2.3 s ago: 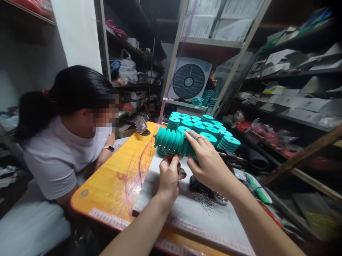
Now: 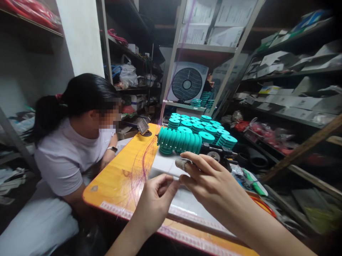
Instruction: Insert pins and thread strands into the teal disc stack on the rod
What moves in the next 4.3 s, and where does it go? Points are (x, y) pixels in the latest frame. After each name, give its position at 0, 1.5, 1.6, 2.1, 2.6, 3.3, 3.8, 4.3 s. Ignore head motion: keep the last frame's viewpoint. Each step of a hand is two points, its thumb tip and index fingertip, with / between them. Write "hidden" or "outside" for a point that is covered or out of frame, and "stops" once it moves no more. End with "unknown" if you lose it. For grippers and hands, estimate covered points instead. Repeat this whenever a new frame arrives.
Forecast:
left hand: (180, 182)/(180, 187) (176, 153)/(175, 159) (176, 148)/(174, 154) stops
right hand: (184, 185)/(182, 181) (185, 146)/(176, 135) (185, 143)/(177, 129) (182, 147)/(174, 130) (183, 148)/(175, 132) (177, 145)/(175, 133) (174, 145)/(175, 130) (174, 141)/(173, 123)

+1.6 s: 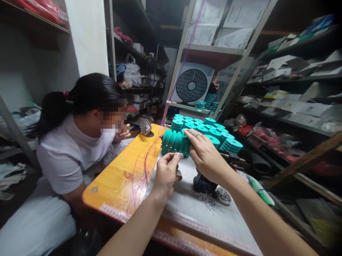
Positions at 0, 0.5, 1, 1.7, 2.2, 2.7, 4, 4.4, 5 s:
left hand: (183, 152)/(179, 158) (181, 151)/(179, 156) (182, 152)/(178, 156) (182, 153)/(177, 157) (182, 153)/(178, 155) (180, 153)/(178, 157) (181, 183)/(184, 185) (180, 186)/(180, 196) (181, 189)/(179, 202)
right hand: (192, 147)/(183, 132) (188, 151)/(180, 132) (189, 152)/(180, 134) (182, 149)/(180, 135) (179, 148)/(180, 132) (180, 144)/(179, 125) (186, 182)/(179, 186) (189, 188)/(185, 192) (190, 192)/(180, 191)

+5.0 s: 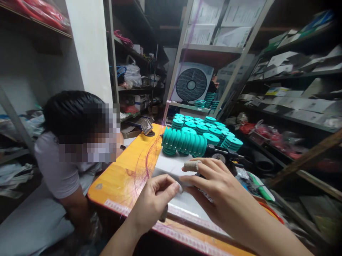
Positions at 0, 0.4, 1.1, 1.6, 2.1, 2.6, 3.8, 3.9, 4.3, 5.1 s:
left hand: (180, 183)/(178, 194) (179, 181)/(177, 191) (174, 151)/(174, 158) unknown
right hand: (188, 185)/(179, 184) (189, 186)/(177, 182) (185, 148)/(181, 130) (185, 147)/(181, 130) (174, 143)/(178, 128) (175, 143)/(176, 129) (177, 174)/(172, 168) (177, 175)/(173, 171) (182, 174)/(176, 177) (180, 176)/(170, 175)

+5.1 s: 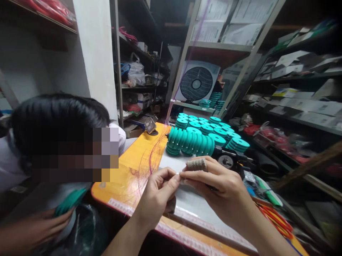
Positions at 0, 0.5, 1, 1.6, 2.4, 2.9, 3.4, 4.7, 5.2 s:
left hand: (180, 174)/(177, 185) (177, 145)/(175, 151) (179, 146)/(174, 151) (178, 146)/(175, 151) (181, 178)/(182, 187) (181, 178)/(180, 188) (184, 184)/(180, 194) (174, 142)/(171, 147) (173, 145)/(169, 150)
right hand: (189, 179)/(179, 178) (188, 146)/(179, 129) (186, 148)/(179, 130) (178, 141)/(176, 126) (188, 170)/(183, 165) (189, 177)/(182, 180) (187, 182)/(185, 184) (183, 144)/(176, 128) (173, 140)/(172, 125)

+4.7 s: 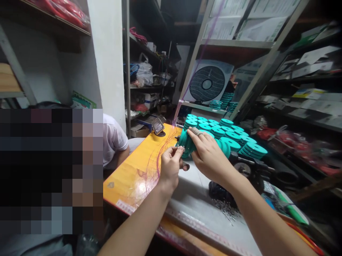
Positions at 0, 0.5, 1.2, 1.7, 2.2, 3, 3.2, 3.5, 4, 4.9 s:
left hand: (186, 146)/(182, 151) (184, 149)/(179, 154) (167, 183)/(166, 170) outside unknown
right hand: (195, 148)/(187, 130) (185, 143)/(183, 127) (196, 168)/(196, 145) outside outside outside outside outside outside outside

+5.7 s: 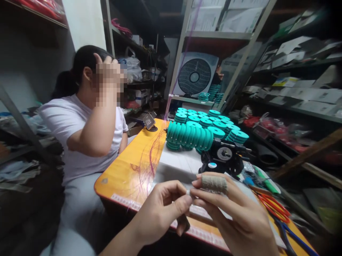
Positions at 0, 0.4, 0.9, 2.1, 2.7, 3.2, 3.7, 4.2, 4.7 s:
bundle of thin pink strands: (151, 156) (151, 156) (151, 156) (151, 156) (149, 171) (143, 176) stops
black winder crank handle: (246, 151) (246, 151) (246, 151) (246, 151) (246, 151) (246, 151) (244, 153) (241, 161) (239, 173)
left hand: (192, 197)/(188, 206) (175, 165)/(173, 173) (166, 138)/(165, 144) (166, 139)/(164, 143) (186, 157)/(185, 155) (213, 192)/(213, 198) (171, 155)/(165, 156) (178, 170)/(179, 169) (171, 222)/(171, 232)
right hand: (204, 200)/(193, 195) (183, 166)/(173, 161) (178, 137)/(170, 121) (165, 134)/(164, 121) (208, 124)/(203, 112) (263, 170)/(257, 154) (247, 170)/(243, 155) (243, 169)/(236, 168) (246, 180)/(236, 171)

